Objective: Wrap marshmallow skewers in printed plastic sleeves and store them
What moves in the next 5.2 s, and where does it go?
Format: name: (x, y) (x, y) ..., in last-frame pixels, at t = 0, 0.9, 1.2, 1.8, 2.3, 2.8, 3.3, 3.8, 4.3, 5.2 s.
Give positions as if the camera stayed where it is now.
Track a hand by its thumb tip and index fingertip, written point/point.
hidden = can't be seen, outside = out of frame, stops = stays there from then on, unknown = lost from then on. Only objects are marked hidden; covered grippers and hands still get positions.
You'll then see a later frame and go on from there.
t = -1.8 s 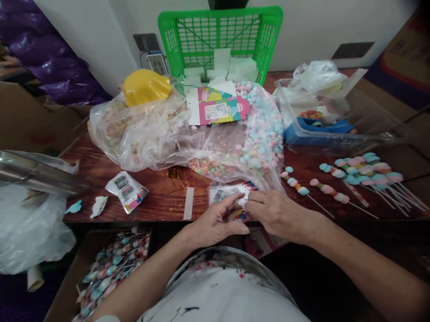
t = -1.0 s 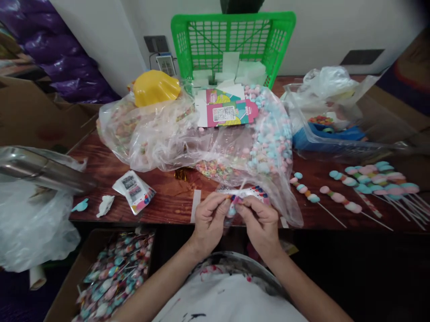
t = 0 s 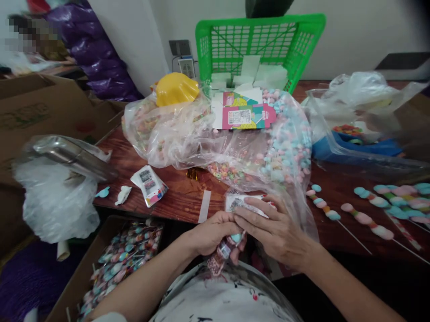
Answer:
marshmallow skewer in printed sleeve: (227, 247) (191, 231) (179, 224) (198, 228) (241, 241) (248, 238) (243, 238) (251, 252) (249, 267) (255, 263)
gold twist tie: hidden hidden hidden (219, 213) (261, 228) (280, 221) (246, 214) (257, 232) (267, 249) (264, 272)
left hand: (247, 229)/(244, 243) (195, 232)/(197, 241) (183, 216)/(187, 225) (208, 208)/(213, 210) (255, 228)/(256, 231) (262, 224)/(261, 233) (254, 223)/(253, 232) (267, 246)/(263, 250) (266, 269)/(268, 265) (262, 275)/(261, 270)
right hand: (258, 231)/(237, 227) (205, 223)/(207, 230) (209, 177)/(209, 180) (221, 209)/(219, 214) (264, 235)/(259, 232) (288, 237)/(283, 235) (261, 227)/(266, 228) (264, 244)/(270, 250) (280, 264)/(263, 261) (277, 279)/(270, 284)

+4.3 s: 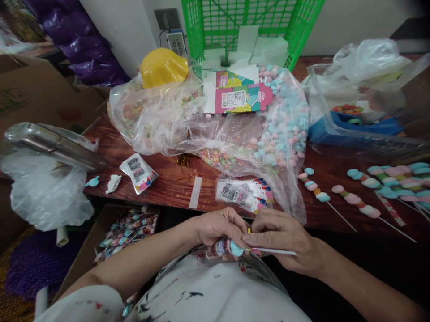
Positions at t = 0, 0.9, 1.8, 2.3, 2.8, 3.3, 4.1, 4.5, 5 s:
marshmallow skewer in printed sleeve: (230, 248) (237, 243) (254, 176) (228, 195) (214, 225) (216, 213) hidden hidden hidden
gold twist tie: (249, 231) (246, 252) hidden hidden (236, 197) (223, 208) hidden hidden hidden
left hand: (247, 248)/(250, 245) (242, 254)/(243, 250) (244, 188)/(251, 170) (215, 160)/(230, 156) (233, 204)/(237, 188) (224, 215)/(228, 213) (247, 210)/(252, 208) (240, 198)/(254, 197) (247, 196)/(253, 197)
right hand: (260, 244)/(242, 242) (257, 257)/(252, 262) (257, 189)/(255, 197) (248, 213)/(241, 222) (244, 205)/(236, 208) (223, 211)/(228, 217) (260, 260)/(254, 261) (403, 216)/(387, 215) outside

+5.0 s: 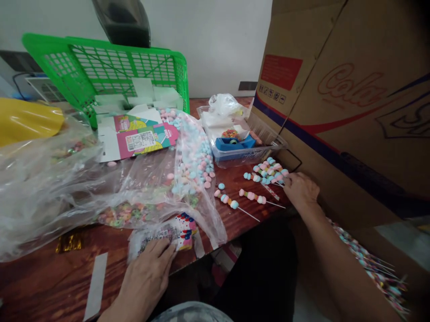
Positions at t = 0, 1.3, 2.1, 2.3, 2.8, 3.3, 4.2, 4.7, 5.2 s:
pastel marshmallow skewer: hidden (202, 233) (194, 253) (185, 257) (178, 264) (185, 295) (160, 276) (131, 284) (136, 292)
printed plastic sleeve: hidden (171, 248) (172, 255) (167, 258) (169, 268) (185, 295) (160, 276) (131, 284) (136, 292)
left hand: (168, 253)/(178, 247) (162, 252)/(162, 255) (168, 261)/(163, 264) (168, 262)/(166, 266) (178, 281)/(183, 251) (193, 304)/(195, 236) (167, 271)/(165, 282) (137, 269)/(137, 266) (136, 277)/(145, 288)
right hand: (287, 179)/(287, 179) (234, 238)/(226, 236) (230, 252)/(216, 253) (225, 255)/(210, 258) (216, 253)/(202, 261) (198, 271)/(192, 283) (182, 259)/(177, 277) (144, 272)/(138, 278) (146, 272)/(134, 264)

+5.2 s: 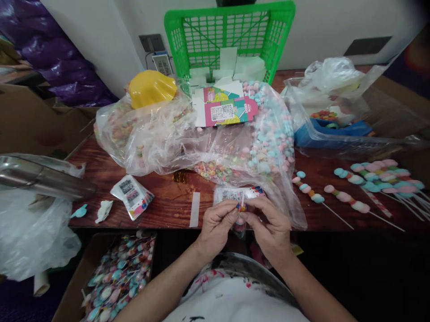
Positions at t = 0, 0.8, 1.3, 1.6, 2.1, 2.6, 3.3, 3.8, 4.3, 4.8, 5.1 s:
pastel marshmallow skewer: (241, 221) (240, 242) (224, 249) (217, 253) (202, 254) (173, 238) (155, 251) (183, 241) (197, 235) (204, 241) (203, 263)
printed plastic sleeve: (241, 221) (240, 242) (224, 249) (217, 253) (202, 254) (171, 238) (155, 251) (183, 241) (197, 235) (204, 241) (203, 263)
gold twist tie: hidden hidden hidden hidden hidden hidden (193, 190) (181, 211) (198, 205) (211, 211) (223, 233)
left hand: (239, 211)/(244, 222) (250, 225)/(245, 240) (244, 231)/(241, 236) (243, 229)/(233, 243) (221, 228)/(219, 238) (174, 231)/(175, 250) (162, 223)/(168, 230) (192, 216)/(191, 227) (209, 213)/(206, 225) (219, 221)/(215, 233) (228, 247)/(224, 252)
right hand: (245, 212)/(243, 201) (251, 217)/(249, 220) (256, 223)/(236, 223) (245, 217)/(240, 226) (233, 224)/(215, 225) (186, 207)/(189, 216) (196, 192)/(194, 194) (201, 213)/(178, 216) (219, 214)/(209, 202) (220, 222)/(221, 227) (236, 238)/(226, 247)

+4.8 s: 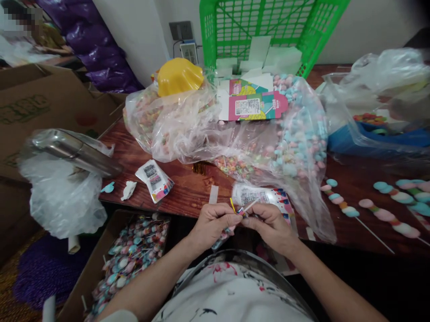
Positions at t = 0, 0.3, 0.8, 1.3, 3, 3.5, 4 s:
pastel marshmallow skewer: (224, 234) (226, 255) (230, 264) (274, 179) hidden hidden hidden
printed plastic sleeve: (224, 234) (226, 255) (230, 264) (274, 179) hidden hidden hidden
gold twist tie: (233, 206) (247, 230) hidden hidden hidden hidden hidden
left hand: (243, 217)/(237, 228) (253, 245)/(246, 249) (265, 287)/(260, 280) (277, 231)/(285, 220) unknown
right hand: (242, 218)/(242, 223) (262, 237)/(251, 244) (266, 280)/(264, 286) (282, 177)/(280, 188) (283, 259)/(271, 266) (314, 277)/(305, 274) outside

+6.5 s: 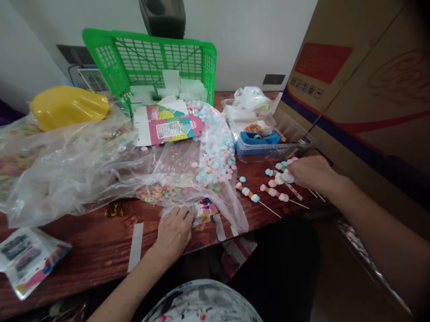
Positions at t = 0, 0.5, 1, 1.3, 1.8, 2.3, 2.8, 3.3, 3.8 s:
pastel marshmallow skewer: (287, 165) (276, 180) (261, 200) (219, 213) (208, 225) (204, 225) (210, 236) (206, 243) (194, 251)
printed plastic sleeve: (195, 212) (195, 214) (193, 220) (189, 220) (188, 225) (189, 226) (200, 252) (199, 250) (192, 254)
left hand: (188, 218)/(192, 216) (183, 222)/(188, 223) (185, 220)/(185, 220) (184, 222)/(184, 222) (184, 224)/(185, 228) (190, 233)/(193, 226) (212, 274)/(204, 262) (219, 268)/(220, 247) (210, 290)/(207, 257)

